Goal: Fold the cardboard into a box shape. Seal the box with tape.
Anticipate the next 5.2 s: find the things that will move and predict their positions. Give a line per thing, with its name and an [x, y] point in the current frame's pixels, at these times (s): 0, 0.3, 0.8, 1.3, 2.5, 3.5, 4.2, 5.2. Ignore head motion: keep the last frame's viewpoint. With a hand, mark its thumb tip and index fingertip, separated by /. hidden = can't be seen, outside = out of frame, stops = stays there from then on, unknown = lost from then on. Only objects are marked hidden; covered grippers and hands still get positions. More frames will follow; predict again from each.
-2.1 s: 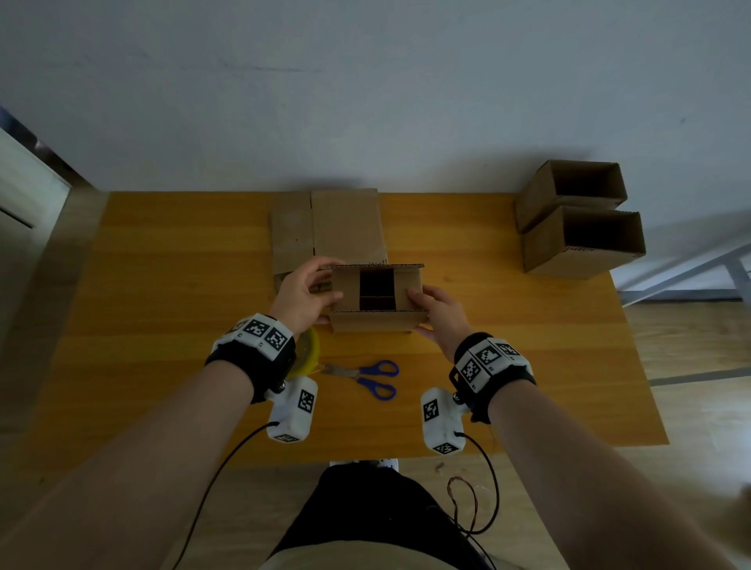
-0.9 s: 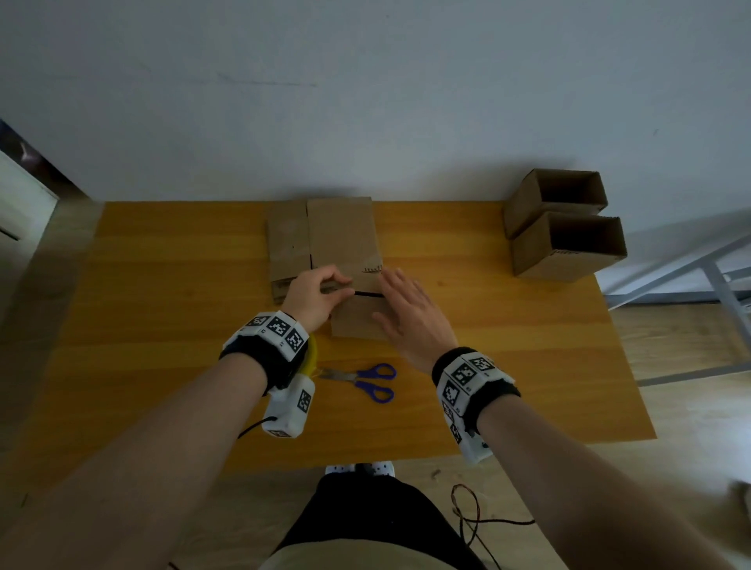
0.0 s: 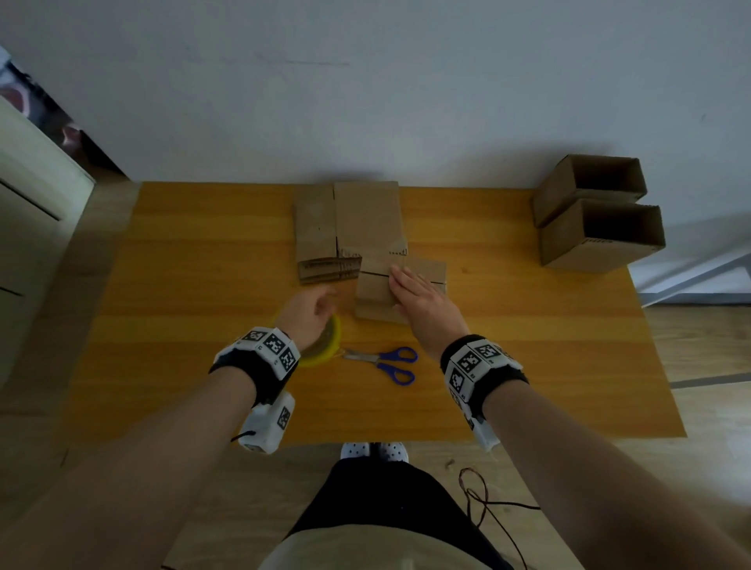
yellow packing tape roll: [313, 341] [304, 332] [301, 328] [324, 268] [375, 258] [387, 256] [383, 249] [381, 263]
left hand: [332, 305]/[340, 292] [336, 368]/[333, 319] [313, 352]/[333, 318] [325, 281]/[339, 250] [401, 234]/[412, 243] [426, 255]/[421, 235] [368, 256]/[355, 239] [356, 264]/[358, 249]
right hand: [403, 299]/[389, 270] [399, 297]/[391, 268] [400, 300]/[392, 272] [401, 301]/[389, 271] [413, 267]/[401, 286] [424, 267]/[417, 272] [438, 268]/[428, 266] [421, 286]/[418, 290]

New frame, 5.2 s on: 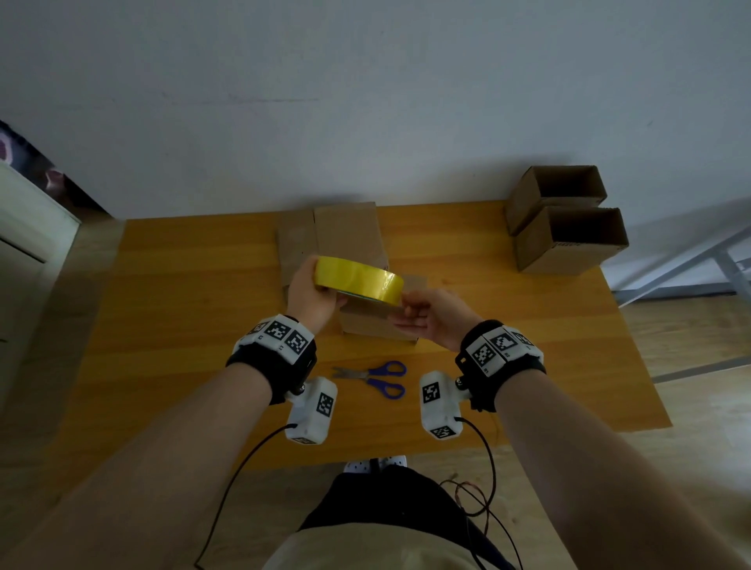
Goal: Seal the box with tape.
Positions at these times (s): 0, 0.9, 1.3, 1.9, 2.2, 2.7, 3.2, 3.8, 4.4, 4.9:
small brown cardboard box: [383, 310] [382, 305] [383, 295] stops
yellow packing tape roll: [359, 281] [357, 273] [353, 266] [335, 263] [325, 244] [331, 275] [340, 278] stops
left hand: [338, 283]/[338, 269] [352, 285]/[345, 238] [360, 257]/[344, 258] [338, 254]/[336, 256] [320, 263]/[313, 253] [334, 307]/[325, 291] [348, 319]/[336, 301] [360, 317]/[357, 290] [359, 316]/[350, 295] [360, 314]/[350, 297]
right hand: [402, 300]/[399, 304] [395, 284]/[390, 285] [398, 293]/[396, 286] [386, 269]/[385, 275] [377, 275]/[382, 276] [375, 262]/[374, 283] [358, 268]/[366, 288] [358, 271]/[363, 288] [361, 278]/[361, 279] [369, 275]/[372, 275]

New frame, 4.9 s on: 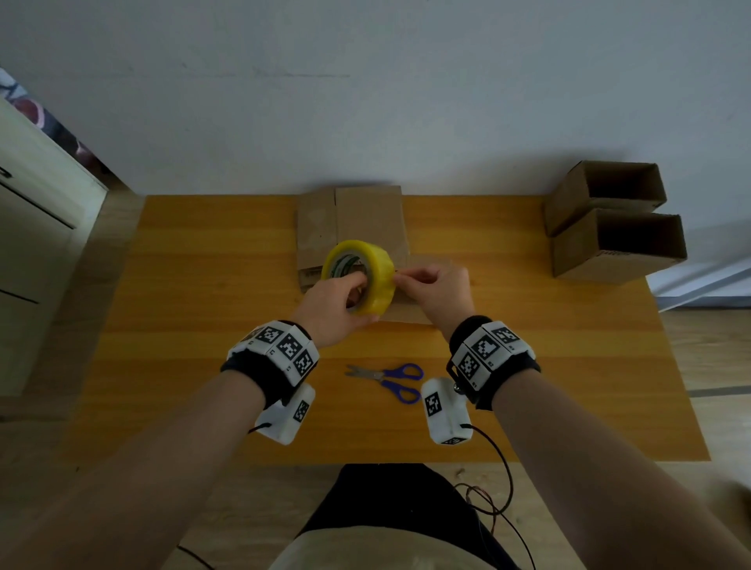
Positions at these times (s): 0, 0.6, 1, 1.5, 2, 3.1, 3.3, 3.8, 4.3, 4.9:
yellow packing tape roll: [359, 280] [360, 281] [362, 280] [363, 279] [361, 260] [377, 248] [384, 241] [393, 242] [392, 248] [414, 250]
left hand: [379, 317]/[370, 297] [381, 315]/[373, 294] [383, 316]/[378, 294] [383, 313]/[379, 290] [381, 282]/[369, 275] [354, 259]/[367, 229] [364, 249]/[367, 203] [374, 240]/[359, 199] [372, 251]/[359, 231] [392, 242]/[382, 243]
right hand: [392, 275]/[395, 276] [394, 273]/[397, 276] [396, 279]/[405, 281] [397, 272]/[397, 271] [411, 260]/[416, 257] [420, 262]/[425, 260] [420, 265]/[426, 263] [423, 263]/[432, 263] [438, 264]/[441, 267] [472, 276]/[473, 278]

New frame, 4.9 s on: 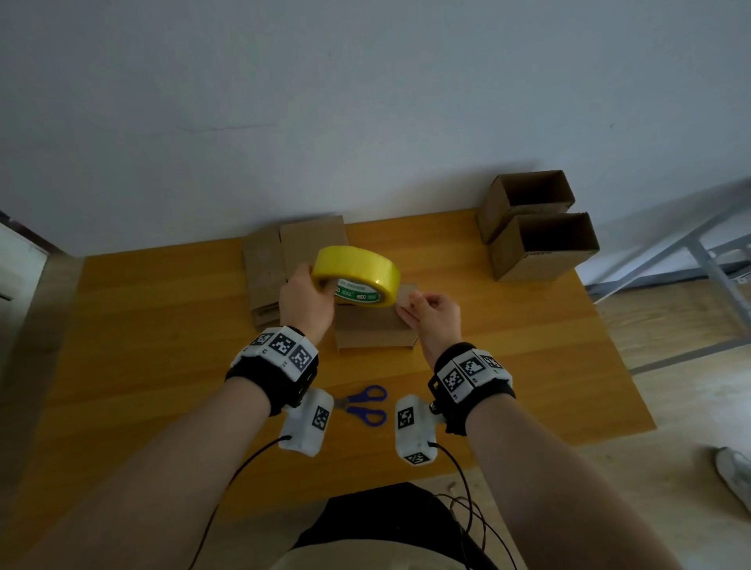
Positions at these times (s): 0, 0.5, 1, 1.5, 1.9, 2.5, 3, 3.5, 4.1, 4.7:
yellow packing tape roll: [356, 276] [367, 276] [370, 270] [374, 274] [371, 274] [374, 277] [376, 274] [372, 277] [334, 279] [290, 294]
left hand: [333, 272]/[324, 274] [350, 276]/[345, 289] [349, 277]/[342, 292] [358, 283]/[349, 277] [355, 285]/[344, 275] [359, 283]/[353, 267] [363, 285]/[355, 266] [354, 282]/[346, 269] [311, 282]/[309, 263] [268, 299]/[264, 276]
right hand: [414, 293]/[415, 294] [423, 294]/[426, 296] [436, 300]/[437, 298] [423, 303]/[420, 307] [416, 300]/[432, 312] [427, 313]/[419, 309] [406, 333]/[426, 278] [394, 340]/[411, 277] [391, 336]/[401, 274] [390, 334]/[395, 274]

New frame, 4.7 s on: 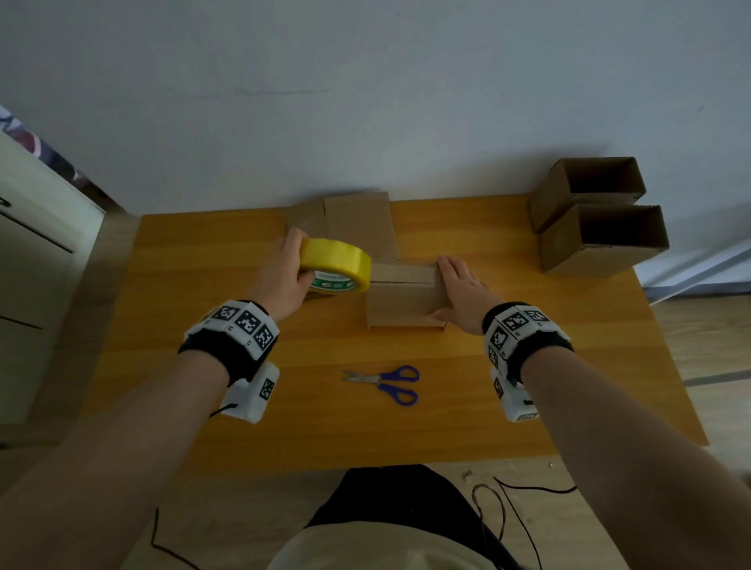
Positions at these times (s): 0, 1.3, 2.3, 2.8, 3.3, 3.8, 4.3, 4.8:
small brown cardboard box: [406, 295] [398, 295] [400, 298] [401, 300] [395, 305] [399, 299] [409, 295] [412, 296]
yellow packing tape roll: [334, 266] [331, 267] [324, 271] [319, 277] [319, 282] [320, 291] [329, 301] [320, 319]
left hand: [313, 269]/[310, 245] [307, 272]/[305, 245] [300, 278]/[300, 252] [298, 286]/[300, 259] [297, 291]/[299, 262] [305, 296]/[307, 271] [341, 309]/[325, 306] [340, 315]/[347, 291]
right hand: [430, 315]/[440, 255] [398, 315]/[393, 250] [399, 321]/[387, 259] [401, 321]/[388, 260] [385, 323]/[383, 263] [398, 317]/[369, 269] [378, 313]/[375, 270] [388, 315]/[379, 272]

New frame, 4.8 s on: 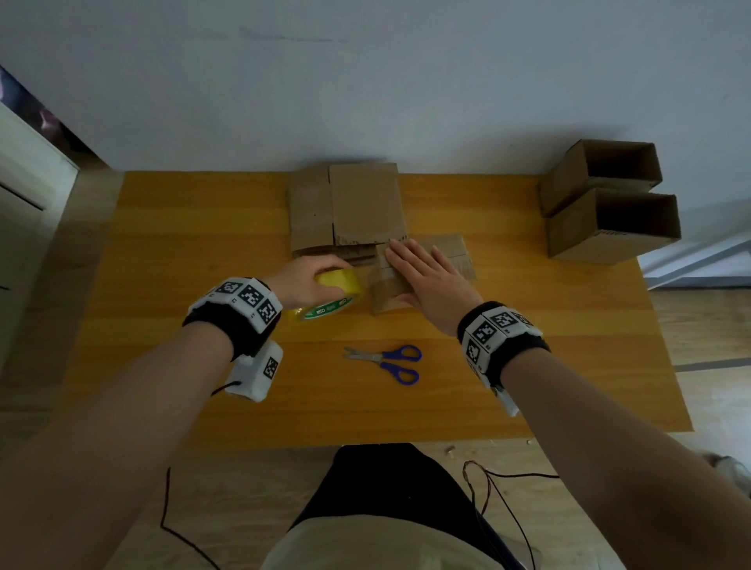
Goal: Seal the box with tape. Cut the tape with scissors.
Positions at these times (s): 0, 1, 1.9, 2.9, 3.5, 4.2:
yellow packing tape roll: [325, 294] [327, 310] [321, 316] [319, 315] [318, 312] [317, 309]
blue-handled scissors: [386, 360] [385, 359] [389, 357] [383, 319] [384, 314] [383, 312]
left hand: [346, 290]/[354, 266] [346, 306]/[351, 277] [341, 308]/[350, 282] [347, 297]/[348, 277] stops
right hand: [397, 293]/[390, 247] [402, 365]/[403, 349] [395, 383]/[404, 379] [382, 319]/[380, 348] [382, 317]/[383, 345] [384, 323]/[388, 343]

